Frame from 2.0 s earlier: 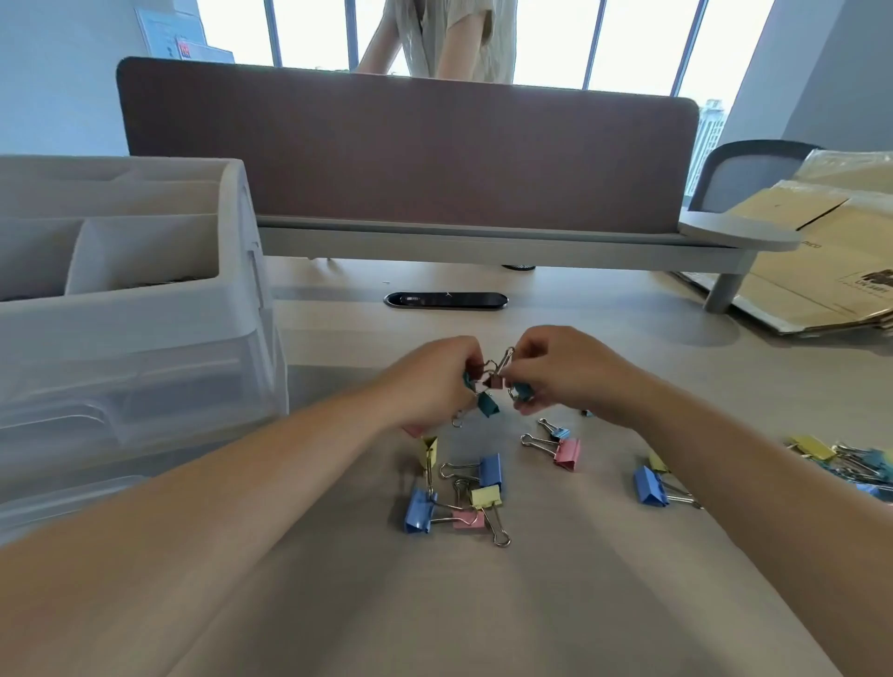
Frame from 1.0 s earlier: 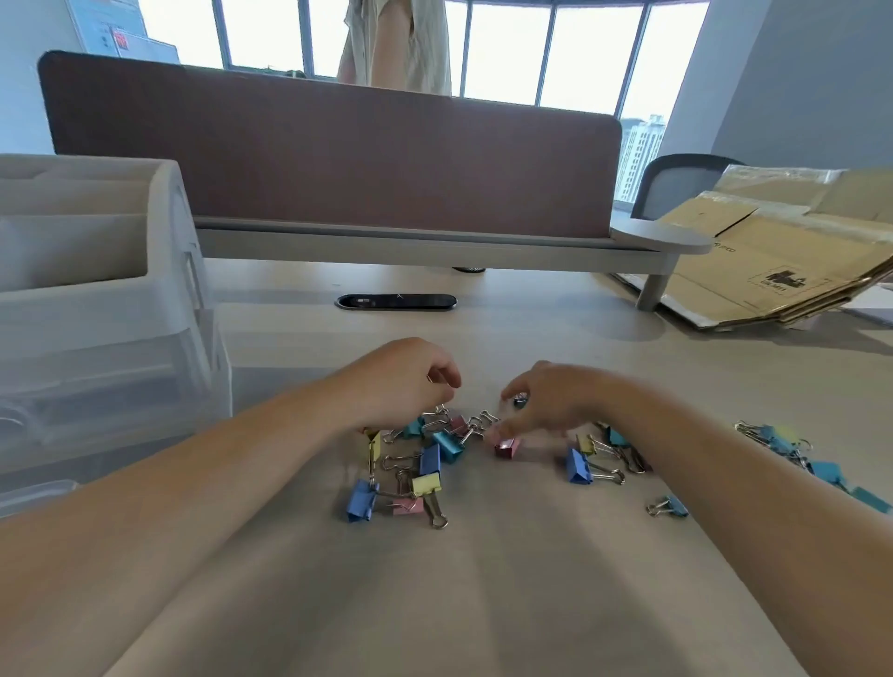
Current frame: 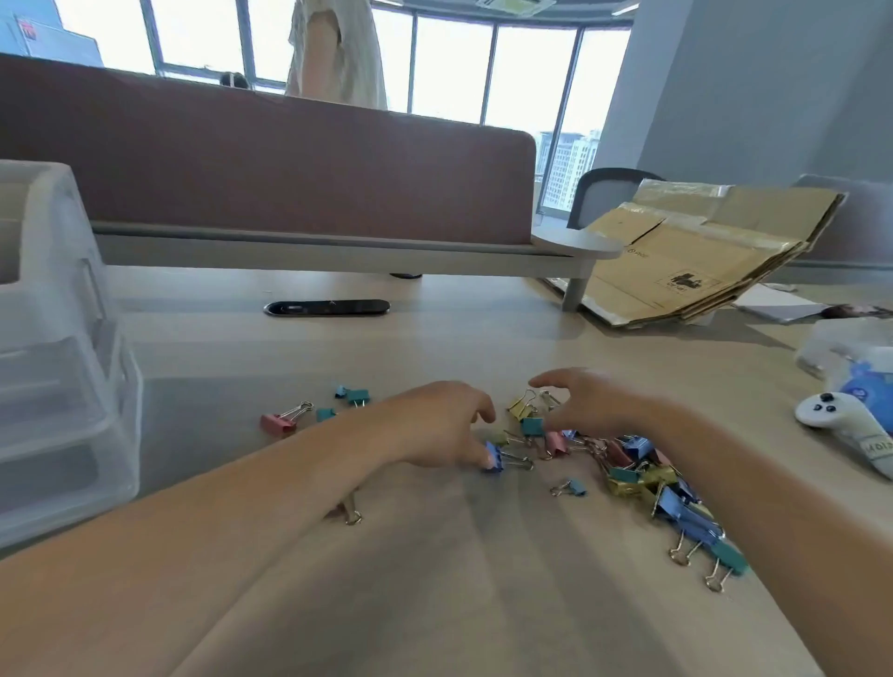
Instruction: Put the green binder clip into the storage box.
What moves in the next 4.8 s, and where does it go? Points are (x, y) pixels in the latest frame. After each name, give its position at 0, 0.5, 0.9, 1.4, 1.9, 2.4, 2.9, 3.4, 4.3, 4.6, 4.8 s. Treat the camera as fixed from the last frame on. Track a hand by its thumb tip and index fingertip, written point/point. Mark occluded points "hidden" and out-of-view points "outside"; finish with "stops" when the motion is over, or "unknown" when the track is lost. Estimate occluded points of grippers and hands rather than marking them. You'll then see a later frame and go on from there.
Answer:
small teal binder clip: (575, 489) (575, 489) (575, 489) (575, 489) (575, 489) (569, 494) hidden hidden (406, 573) stops
large pink binder clip: (554, 442) (526, 437) (502, 432) (467, 425) (436, 500) stops
blue binder clip: (493, 456) hidden hidden hidden (457, 451) hidden hidden hidden hidden hidden hidden
handful of colored binder clips: (635, 465) (635, 465) (635, 465) (635, 465) (635, 465) (635, 465) (611, 474) (591, 447) (513, 453) (487, 465) (487, 465)
left hand: (497, 454)/(497, 409) (505, 459)/(507, 425) (478, 429)/(477, 423) (423, 409)/(421, 400) (431, 420)/(437, 395) (582, 479)/(579, 439) (560, 474)/(571, 461) (575, 491)/(561, 436) (486, 424)/(495, 418) (500, 411)/(501, 405) (528, 419)/(529, 411)
right hand: (540, 422)/(526, 378) (529, 469)/(502, 400) (506, 451)/(511, 426) (465, 379)/(461, 389) (478, 372)/(474, 381) (623, 481)/(632, 401) (602, 514)/(597, 434) (586, 463)/(582, 427) (505, 409)/(516, 416) (524, 363)/(512, 377) (559, 370)/(549, 385)

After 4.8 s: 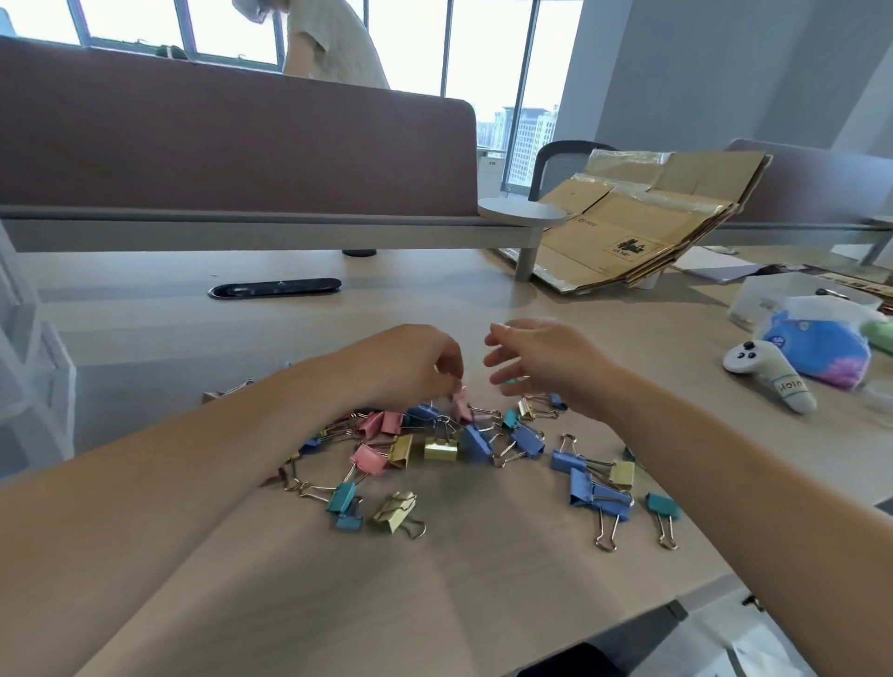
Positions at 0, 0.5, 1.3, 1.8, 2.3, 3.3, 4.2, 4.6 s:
large green binder clip: (661, 507) (661, 507) (661, 507) (661, 507) (661, 507) (661, 507) (672, 525) (657, 486)
large blue binder clip: (610, 501) (610, 501) (610, 501) (610, 501) (626, 502) (548, 441) (533, 440) (533, 440)
left hand: (462, 378)/(466, 371) (547, 467)/(563, 398) (486, 400)/(499, 395) (500, 380)/(510, 389) (612, 508)/(628, 442) (538, 428)/(549, 414) (503, 443)/(532, 446) (524, 470)/(537, 454)
right hand: (490, 329)/(485, 345) (553, 391)/(549, 350) (522, 376)/(524, 379) (519, 330)/(509, 347) (629, 382)/(634, 378) (580, 438)/(576, 409) (643, 520)/(663, 489) (622, 476)/(619, 470)

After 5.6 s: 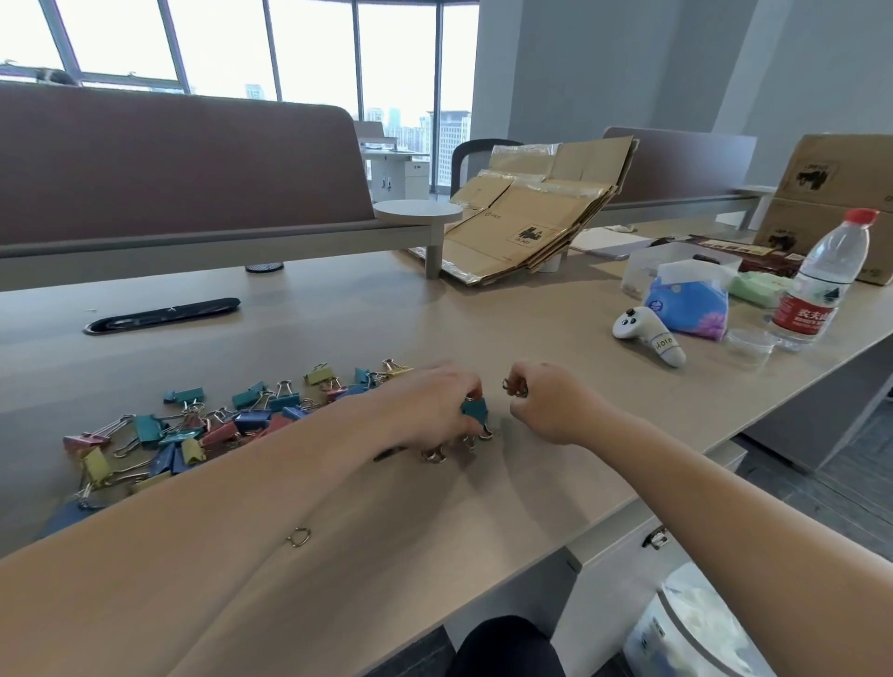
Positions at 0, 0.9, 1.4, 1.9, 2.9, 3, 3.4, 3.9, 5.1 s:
large green binder clip: (513, 385) (478, 405) (481, 402) (468, 404) (461, 399) (460, 398) (456, 396) (300, 392) hidden
left hand: (479, 421)/(475, 399) (435, 399)/(454, 390) (417, 368)/(432, 381) (410, 380)/(428, 388) (396, 381)/(412, 387) (394, 382)/(410, 387) (392, 379)/(401, 394) (212, 391)/(244, 392) unknown
right hand: (514, 396)/(510, 386) (466, 406)/(479, 402) (471, 394)/(480, 393) (463, 392)/(462, 397) (438, 397)/(445, 389) (446, 393)/(443, 389) (429, 378)/(442, 378) (276, 375)/(292, 385) unknown

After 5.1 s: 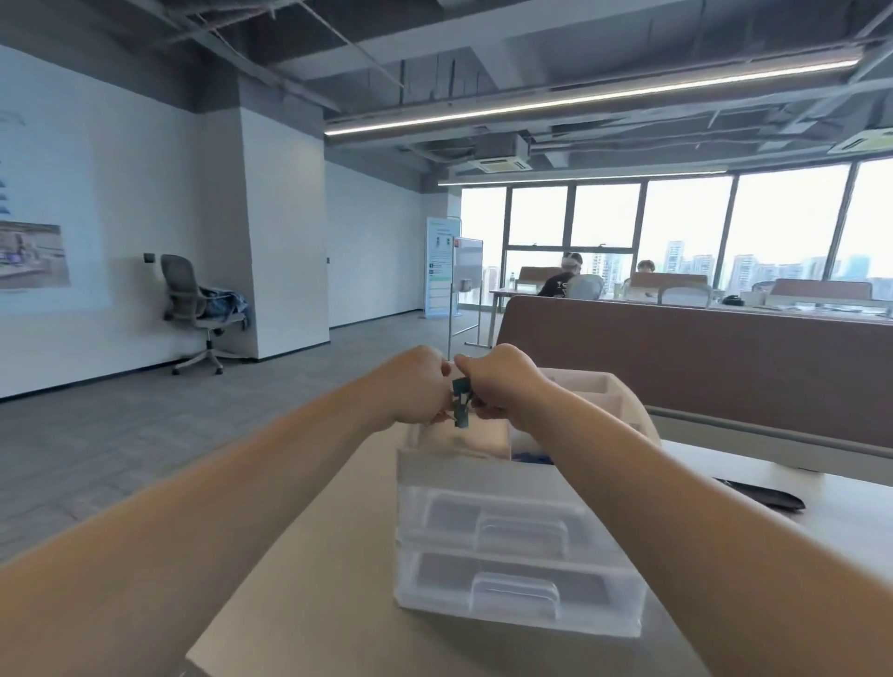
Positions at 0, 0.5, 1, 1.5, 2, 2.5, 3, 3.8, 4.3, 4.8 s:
large green binder clip: (462, 389) (450, 423) hidden hidden hidden hidden hidden hidden hidden hidden
large green binder clip: (803, 642) (803, 642) (803, 642) (803, 642) (803, 642) (803, 642) (803, 642) (811, 653) (822, 640) (850, 590)
left hand: (445, 404)/(453, 392) (430, 397)/(446, 389) (670, 484)/(696, 499) (838, 652)/(837, 647) (805, 644)/(815, 623) (802, 618)/(806, 612) (770, 585)/(795, 574) (812, 649)/(798, 629) (813, 634)/(815, 624) (856, 586)/(865, 580)
right hand: (458, 363)/(463, 377) (462, 329)/(469, 372) (696, 434)/(682, 476) outside outside/(840, 661) (873, 661)/(854, 631) (805, 605)/(817, 596) (801, 601)/(773, 586) (814, 608)/(812, 602) (882, 586)/(883, 586)

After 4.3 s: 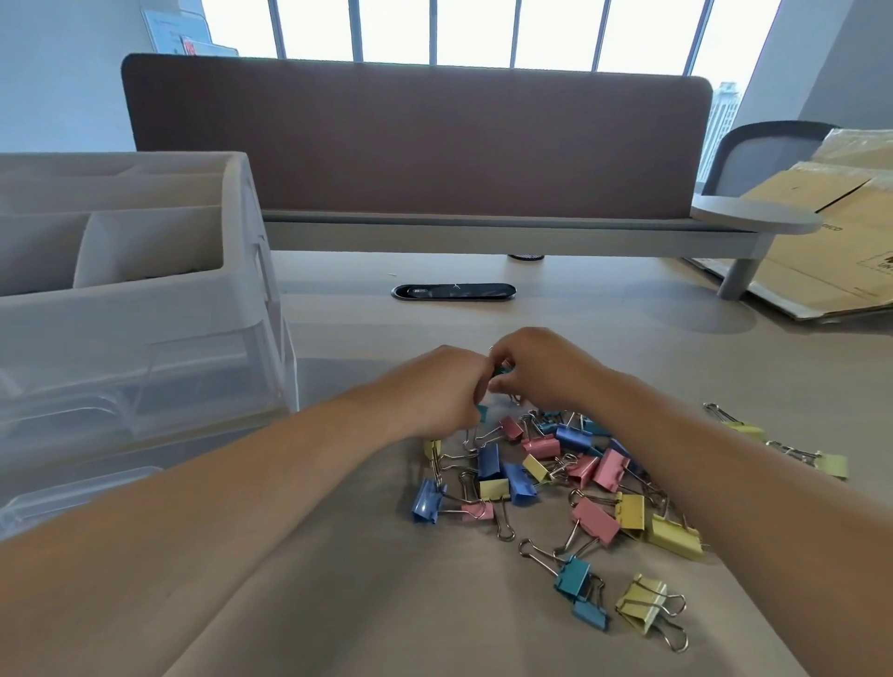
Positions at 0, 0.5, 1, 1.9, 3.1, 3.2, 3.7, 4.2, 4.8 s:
large green binder clip: (481, 412) (479, 361) outside outside hidden hidden hidden hidden hidden
left hand: (476, 408)/(477, 400) (484, 354)/(494, 345) outside/(23, 177) outside (556, 370)/(559, 373) (557, 380)/(562, 375) (562, 407)/(562, 396) (554, 402)/(561, 391) (527, 386)/(545, 371)
right hand: (488, 382)/(489, 377) (510, 346)/(515, 346) (83, 210)/(132, 214) outside (607, 383)/(597, 390) (612, 397)/(599, 394) (596, 420)/(579, 407) (595, 408)/(578, 379) (553, 402)/(565, 391)

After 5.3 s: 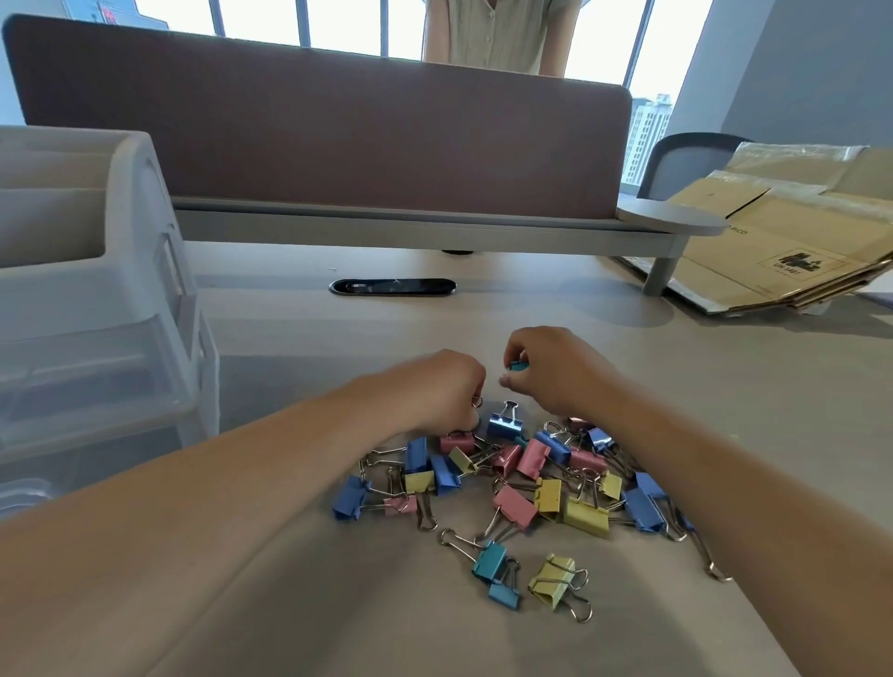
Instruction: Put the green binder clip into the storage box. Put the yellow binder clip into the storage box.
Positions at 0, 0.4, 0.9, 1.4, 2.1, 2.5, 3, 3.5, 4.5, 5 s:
small teal binder clip: (504, 595) (504, 595) (504, 595) (504, 595) (504, 595) (504, 595) (504, 595) (497, 581) (482, 553) (403, 465)
large green binder clip: (490, 561) (490, 561) (490, 561) (490, 561) (490, 561) (490, 561) (490, 561) (486, 562) (518, 545) (481, 439)
left hand: (472, 408)/(471, 397) (484, 411)/(486, 401) (484, 418)/(490, 406) (488, 395)/(493, 385) (435, 462)/(450, 469) (454, 506)/(470, 529) (473, 524)/(473, 552) (451, 525)/(476, 546) (484, 565)/(464, 550) (424, 486)/(407, 461)
right hand: (497, 374)/(506, 362) (528, 394)/(517, 405) (509, 442)/(528, 433) (518, 452)/(530, 443) (511, 424)/(527, 418) (520, 470)/(534, 474) (490, 569)/(545, 549) (488, 615)/(515, 562) (519, 587)/(534, 570) (445, 495)/(453, 489)

